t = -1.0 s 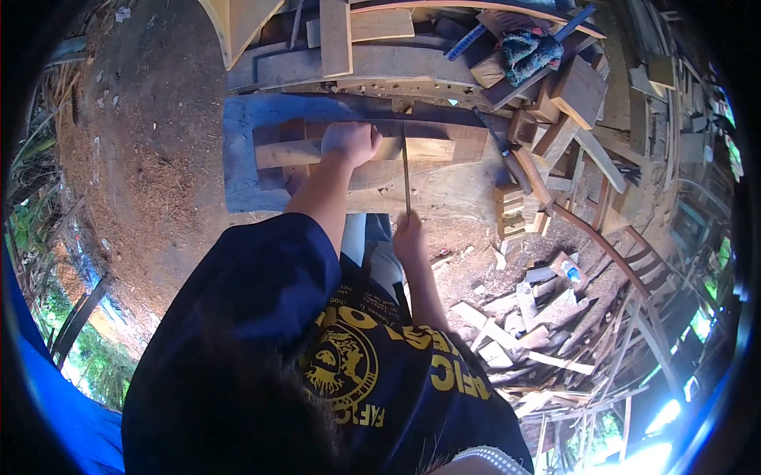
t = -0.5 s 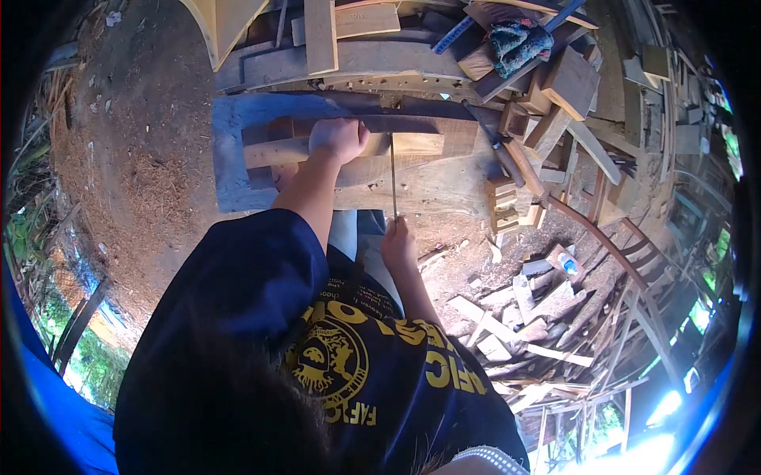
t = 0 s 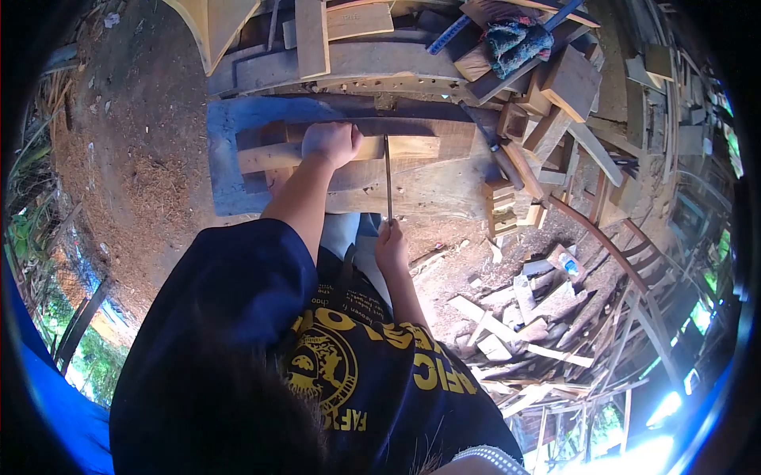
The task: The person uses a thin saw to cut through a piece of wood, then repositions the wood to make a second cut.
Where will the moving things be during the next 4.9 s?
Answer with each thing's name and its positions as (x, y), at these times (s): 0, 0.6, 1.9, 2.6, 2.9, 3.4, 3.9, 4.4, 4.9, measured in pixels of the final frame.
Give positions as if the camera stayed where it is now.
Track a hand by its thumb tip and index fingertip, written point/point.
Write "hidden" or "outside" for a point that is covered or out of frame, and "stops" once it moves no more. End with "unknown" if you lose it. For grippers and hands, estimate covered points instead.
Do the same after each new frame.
thin hand saw: (389, 180) (387, 155) (390, 167) (385, 140) (386, 152) (386, 133) (388, 151) (389, 167) (394, 165)
curved light wooden slat: (338, 148) (337, 149) (337, 149) (342, 146) (343, 146) (343, 145) (341, 145) (346, 131) (342, 127)
left hand: (355, 130)/(344, 139) (356, 131)/(344, 139) (356, 131)/(345, 139) (356, 130)/(341, 140) (357, 129)/(343, 138) (357, 128)/(342, 135) (359, 129)/(343, 130) (353, 119)/(341, 117) (364, 142)/(352, 123)
right hand: (386, 224)/(386, 222) (383, 198)/(384, 200) (389, 211)/(390, 212) (385, 185)/(385, 186) (385, 200)/(387, 201) (385, 188)/(387, 182) (383, 191)/(386, 186) (382, 210)/(384, 208) (391, 213)/(391, 213)

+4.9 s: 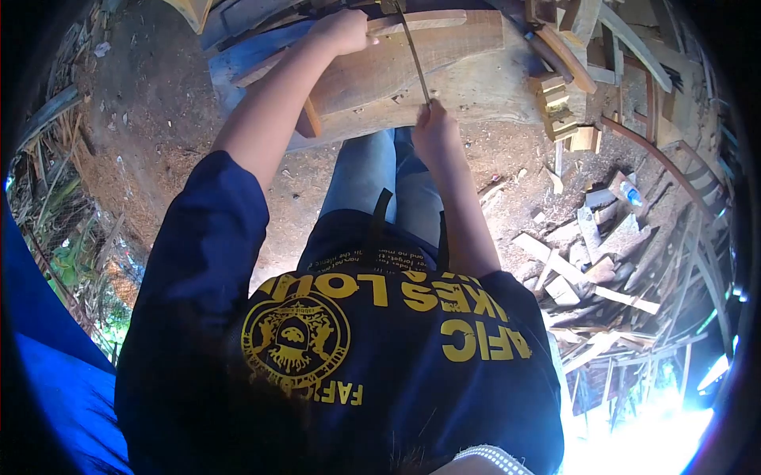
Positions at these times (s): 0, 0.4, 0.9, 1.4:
thin hand saw: (414, 53) (406, 31) (410, 44) (414, 62)
left hand: (376, 42)/(358, 29) (366, 39)/(360, 33) (366, 42)/(357, 35) (354, 40)/(348, 43)
right hand: (423, 107)/(424, 110) (417, 75)/(420, 78) (416, 97)/(417, 98) (412, 103)/(413, 106)

